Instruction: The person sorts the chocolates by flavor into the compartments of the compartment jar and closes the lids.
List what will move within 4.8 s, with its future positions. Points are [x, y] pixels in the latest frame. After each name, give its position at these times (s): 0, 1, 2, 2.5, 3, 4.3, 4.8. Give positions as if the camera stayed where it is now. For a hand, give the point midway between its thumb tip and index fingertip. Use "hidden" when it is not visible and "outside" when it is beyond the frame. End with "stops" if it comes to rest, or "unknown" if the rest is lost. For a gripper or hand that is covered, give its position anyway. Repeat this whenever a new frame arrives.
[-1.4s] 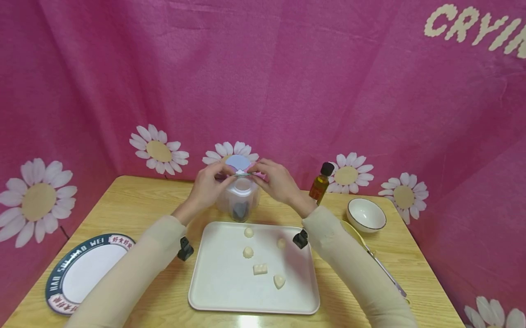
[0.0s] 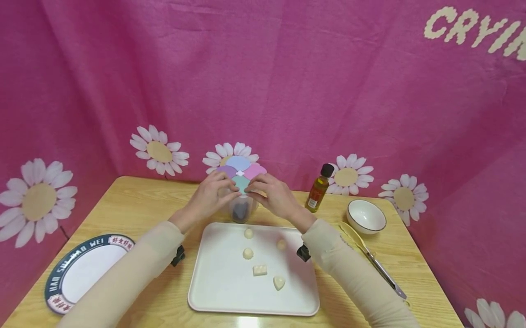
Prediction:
clear compartment jar with pastel lids: [240, 192] [241, 192] [250, 191] stops
left hand: [243, 192] [253, 191] [247, 186] [244, 181] [244, 182] [244, 183] [251, 179]
right hand: [251, 193] [255, 171] [268, 184] [265, 191] [260, 191] [262, 187] [266, 182]

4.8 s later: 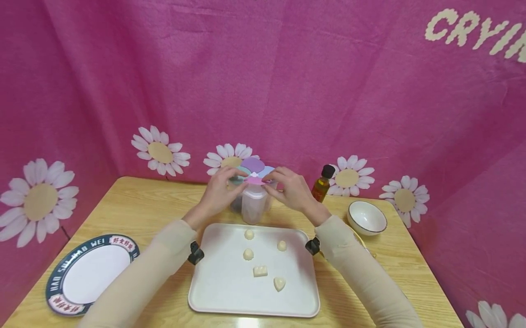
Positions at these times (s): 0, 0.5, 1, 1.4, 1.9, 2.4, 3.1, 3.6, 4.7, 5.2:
yellow-tipped metal tongs: [364, 247] [364, 247] [364, 247] [364, 247] [364, 247] [359, 261] [360, 263] [353, 259] [312, 254] [310, 253]
right hand: [267, 183] [268, 177] [281, 186] [311, 217] [345, 245] [357, 255] [361, 262] [356, 261] [321, 257] [319, 256]

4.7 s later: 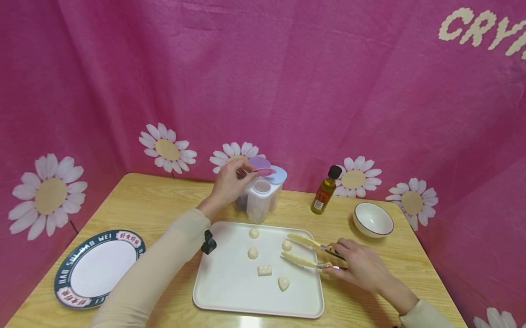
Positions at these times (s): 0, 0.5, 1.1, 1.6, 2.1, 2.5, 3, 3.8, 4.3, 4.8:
yellow-tipped metal tongs: [322, 257] [321, 256] [318, 241] [312, 204] [302, 193] [299, 194] [318, 215] [324, 282] [322, 292] [319, 284]
round white chocolate: [287, 245] [287, 245] [283, 228] [275, 190] [265, 181] [256, 212] stops
heart-shaped white chocolate: [284, 283] [284, 283] [284, 283] [284, 283] [284, 283] [284, 283] [284, 283] [284, 283] [284, 283] [280, 273]
right hand: [327, 258] [324, 257] [322, 242] [315, 206] [304, 195] [304, 197] [321, 218] [328, 281] [326, 291] [322, 282]

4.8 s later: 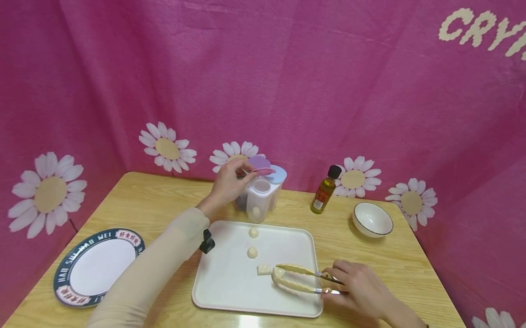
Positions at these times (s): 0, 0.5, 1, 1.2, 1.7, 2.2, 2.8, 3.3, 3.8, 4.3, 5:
yellow-tipped metal tongs: [318, 282] [317, 234] [304, 199] [300, 194] [300, 194] [311, 213] [311, 254] [303, 272] [302, 274] [305, 262] [307, 209]
heart-shaped white chocolate: [279, 272] [279, 221] [269, 186] [265, 182] [257, 212] stops
rectangular white chocolate: [264, 270] [264, 270] [264, 270] [264, 270] [264, 270] [264, 270] [264, 270] [264, 270] [264, 269] [265, 253] [268, 198]
right hand: [321, 282] [321, 236] [310, 201] [306, 197] [305, 197] [317, 216] [316, 253] [309, 271] [308, 273] [310, 262] [313, 213]

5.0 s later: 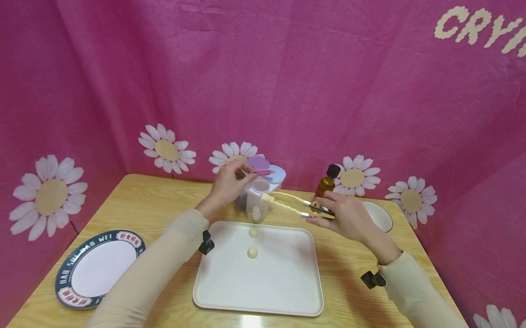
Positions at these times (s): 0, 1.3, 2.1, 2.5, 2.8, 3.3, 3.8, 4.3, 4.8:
yellow-tipped metal tongs: [306, 209] [305, 212] [292, 249] [288, 254] [289, 247] [300, 210] [298, 193] [303, 203] [294, 230]
round white chocolate: [252, 252] [252, 252] [252, 252] [253, 252] [252, 243] [262, 201] [262, 184] hidden hidden
right hand: [312, 212] [309, 215] [299, 248] [294, 253] [295, 246] [306, 213] [304, 196] [309, 206] [300, 230]

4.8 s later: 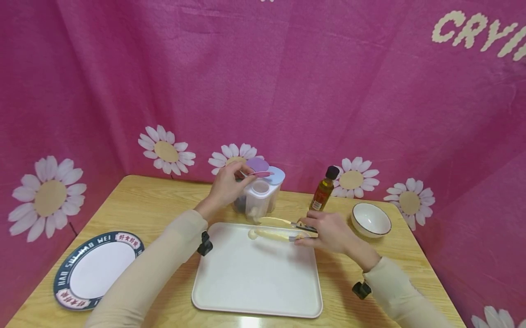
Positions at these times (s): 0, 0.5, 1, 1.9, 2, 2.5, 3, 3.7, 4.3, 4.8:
yellow-tipped metal tongs: [293, 231] [287, 236] [285, 237] [302, 208] [301, 203] [297, 194] [305, 200] [333, 235] [356, 257] [367, 268]
round white chocolate: [252, 234] [252, 234] [252, 234] [264, 197] [264, 193] [262, 184] hidden hidden hidden hidden
right hand: [300, 232] [292, 237] [291, 238] [308, 210] [307, 206] [303, 198] [309, 203] [337, 238] [359, 258] [370, 267]

